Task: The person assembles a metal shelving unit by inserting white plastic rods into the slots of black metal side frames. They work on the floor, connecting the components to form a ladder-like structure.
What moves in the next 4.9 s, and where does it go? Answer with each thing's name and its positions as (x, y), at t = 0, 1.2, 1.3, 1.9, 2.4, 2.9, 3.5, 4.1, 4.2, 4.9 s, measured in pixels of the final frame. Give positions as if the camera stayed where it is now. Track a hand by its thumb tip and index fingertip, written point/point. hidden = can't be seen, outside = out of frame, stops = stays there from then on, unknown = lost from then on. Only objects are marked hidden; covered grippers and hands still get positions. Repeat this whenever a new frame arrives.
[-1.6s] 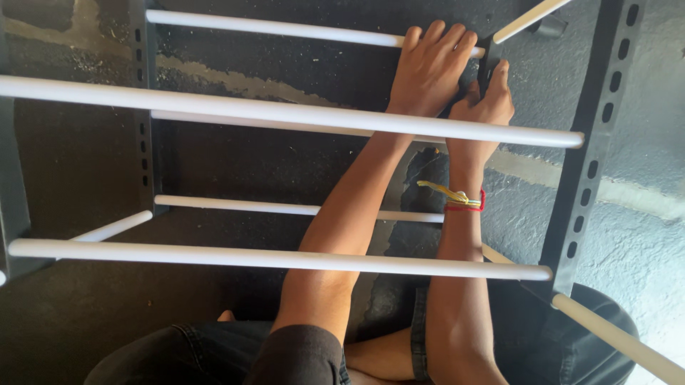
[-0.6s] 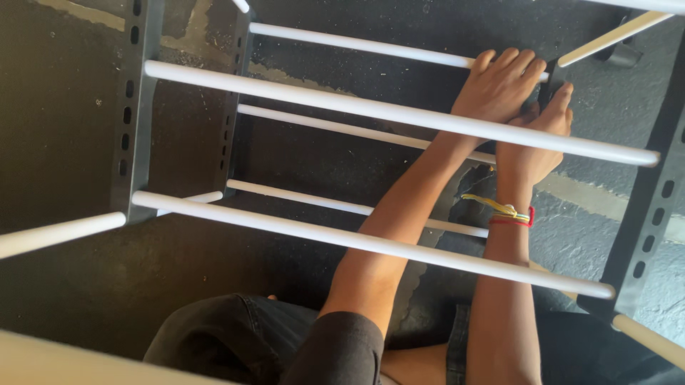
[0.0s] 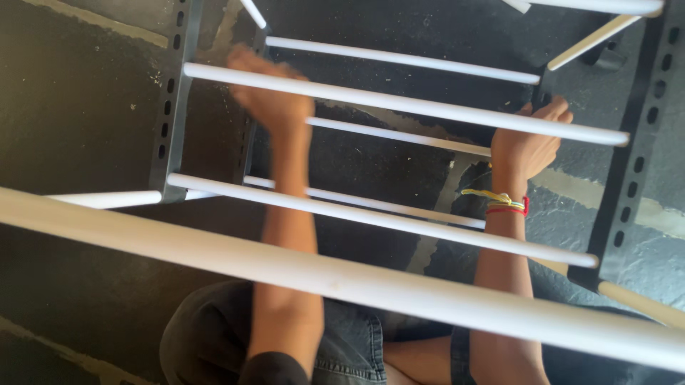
black slotted side frame with white posts: (180, 86) (168, 79) (170, 79) (178, 71) (179, 80) (183, 86) (187, 90) (193, 78) (196, 84) (199, 192)
black slotted side frame with cream posts: (637, 144) (631, 141) (632, 143) (633, 142) (625, 169) stops
long white plastic rod: (402, 61) (402, 61) (402, 61) (402, 61) (397, 77) (388, 76) (384, 70) (377, 57) (358, 94) outside
left hand: (290, 66)/(253, 48) (265, 65)/(243, 60) (262, 66)/(242, 61) (264, 63)/(246, 58) (262, 60)/(248, 52) (260, 59)/(249, 56) (252, 59)/(241, 50) (259, 54)/(239, 40) (264, 64)/(239, 46) (261, 327)/(255, 320)
right hand: (525, 110)/(554, 101) (517, 119)/(538, 119) (520, 118)/(539, 121) (495, 110)/(524, 90) (366, 76)/(364, 62) (310, 64)/(310, 51) (302, 57)/(300, 47) (316, 83)/(303, 68) (318, 128)/(298, 114) outside

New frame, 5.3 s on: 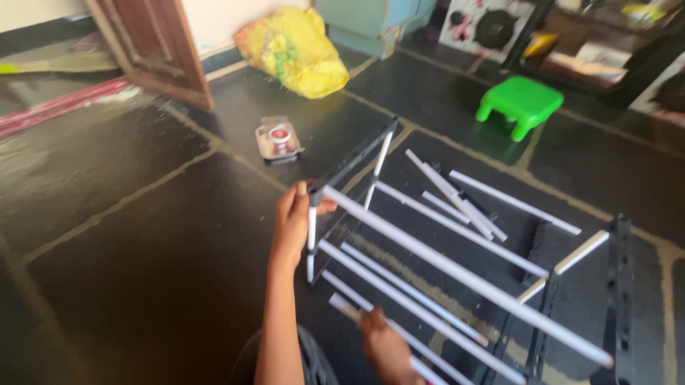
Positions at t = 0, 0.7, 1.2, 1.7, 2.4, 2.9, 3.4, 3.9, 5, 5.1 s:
black slotted side frame with white posts: (348, 203) (361, 167) (347, 168) (376, 171) (361, 185) stops
black slotted side frame with cream posts: (551, 315) (551, 315) (551, 315) (551, 315) (551, 315) (554, 343) (568, 351) (598, 368) (586, 359) (584, 350)
long white plastic rod: (391, 344) hidden hidden hidden hidden (369, 349) stops
long white plastic rod: (460, 273) (421, 235) (456, 263) (406, 271) (405, 293) (399, 301) (415, 317) (438, 311) (208, 224) (216, 226)
left hand: (304, 185)/(318, 183) (327, 183)/(332, 168) (318, 182)/(317, 165) (347, 188)/(344, 178) (344, 205)/(329, 191) outside outside outside (322, 268)/(307, 269) (316, 265)/(302, 267)
right hand: (364, 328)/(363, 309) (337, 183)/(334, 178) (354, 216)/(362, 209) (350, 215)/(353, 192) outside outside outside outside outside outside

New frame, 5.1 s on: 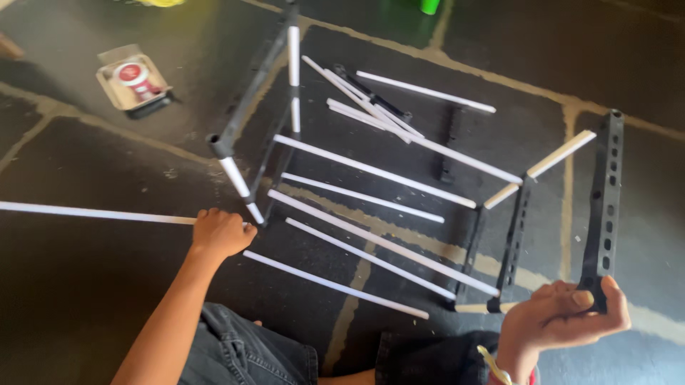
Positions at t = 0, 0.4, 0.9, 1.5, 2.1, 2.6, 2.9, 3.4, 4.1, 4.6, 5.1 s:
black slotted side frame with white posts: (265, 128) (265, 128) (280, 117) (283, 130) (284, 131) (289, 135) (292, 130) (297, 132) (296, 137) (299, 143) (299, 148)
black slotted side frame with cream posts: (527, 237) (518, 242) (513, 235) stops
long white plastic rod: (107, 215) (153, 234) stops
left hand: (252, 226)/(236, 232) (258, 228)/(242, 203) (264, 199)/(266, 176) (264, 200)/(267, 174) (268, 200)/(269, 173) (274, 203)/(274, 175) (272, 207)/(275, 177) (311, 128)/(301, 101) (325, 122)/(333, 93) (330, 122)/(336, 90) (279, 155)/(279, 152)
right hand: (594, 297)/(597, 284) (508, 291)/(542, 281) (299, 214)/(303, 205) (303, 212)/(306, 201) (302, 211)/(304, 200) (302, 210)/(303, 199) (303, 209)/(301, 196) (379, 124)/(384, 108) (351, 112)/(344, 100) (350, 112)/(340, 103) (340, 250)/(337, 239)

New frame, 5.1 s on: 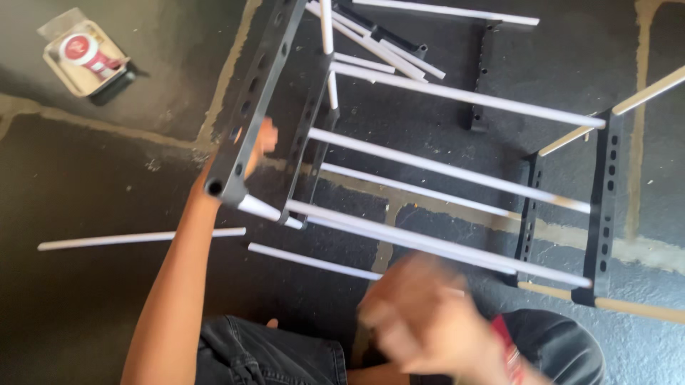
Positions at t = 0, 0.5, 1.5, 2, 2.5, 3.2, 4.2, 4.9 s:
black slotted side frame with white posts: (294, 128) (296, 137) (298, 141) (300, 144) (299, 142) (296, 140) (297, 142) (314, 152)
left hand: (271, 142)/(270, 136) (305, 227)/(301, 209) (306, 227)/(305, 206) (307, 227)/(305, 207) (308, 227)/(307, 206) (309, 226)/(306, 210) (314, 227)/(304, 207) (461, 230)/(465, 218)
right hand: (376, 283)/(369, 268) (351, 239)/(340, 222) (358, 244)/(341, 220) (356, 245)/(342, 221) (357, 240)/(343, 225) (355, 239)/(341, 223) (368, 240)/(370, 236) (603, 313)/(596, 306)

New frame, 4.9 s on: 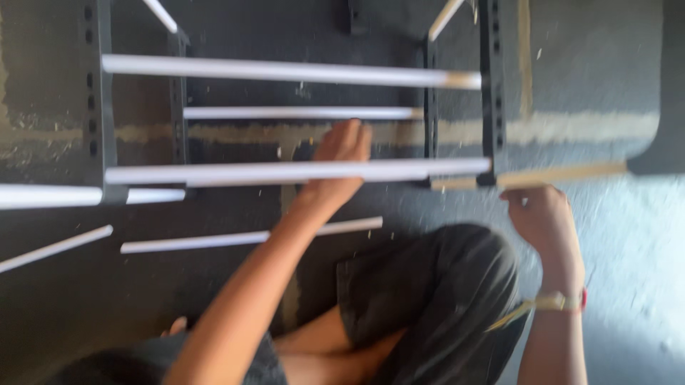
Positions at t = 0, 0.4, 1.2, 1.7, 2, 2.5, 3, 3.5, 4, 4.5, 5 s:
black slotted side frame with cream posts: (492, 86) (491, 98) (492, 89) (490, 91) (493, 93) (494, 101) stops
left hand: (359, 152)/(361, 137) (410, 119)/(413, 112) (411, 117)/(424, 98) (420, 120)/(424, 103) (413, 125)/(421, 100) (418, 119)/(417, 112) (414, 122)/(416, 114) (410, 127)/(422, 110) (419, 121)/(413, 121) (412, 127)/(412, 121) (409, 129)/(406, 125)
right hand: (503, 199)/(497, 195) (424, 130)/(429, 101) (430, 118)/(434, 90) (428, 123)/(427, 99) (428, 124)/(432, 90) (424, 131)/(440, 94) (422, 134)/(442, 95) (428, 140)/(435, 109) (443, 120)/(436, 110) (433, 120)/(427, 116) (432, 120)/(428, 122)

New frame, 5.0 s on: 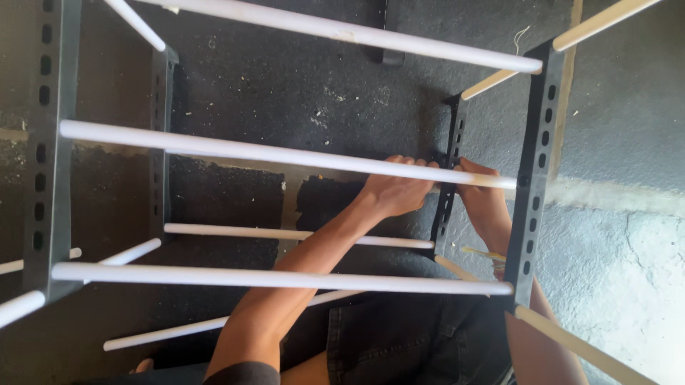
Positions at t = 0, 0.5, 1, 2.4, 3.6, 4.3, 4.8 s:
black slotted side frame with cream posts: (532, 182) (532, 187) (532, 182) (527, 181) (524, 191) (523, 205) (535, 205)
long white plastic rod: (305, 164) hidden hidden hidden hidden (311, 154) (316, 149)
left hand: (427, 182)/(424, 176) (426, 182)/(422, 181) (423, 177)/(420, 178) (420, 178)/(419, 178) (432, 179)/(419, 185) (418, 195)/(424, 191) (390, 178)/(391, 176)
right hand: (454, 174)/(450, 173) (457, 173)/(450, 172) (459, 172)/(454, 161) (456, 172)/(456, 158) (486, 171)/(474, 163) (483, 136)/(456, 140) (467, 186)/(454, 179)

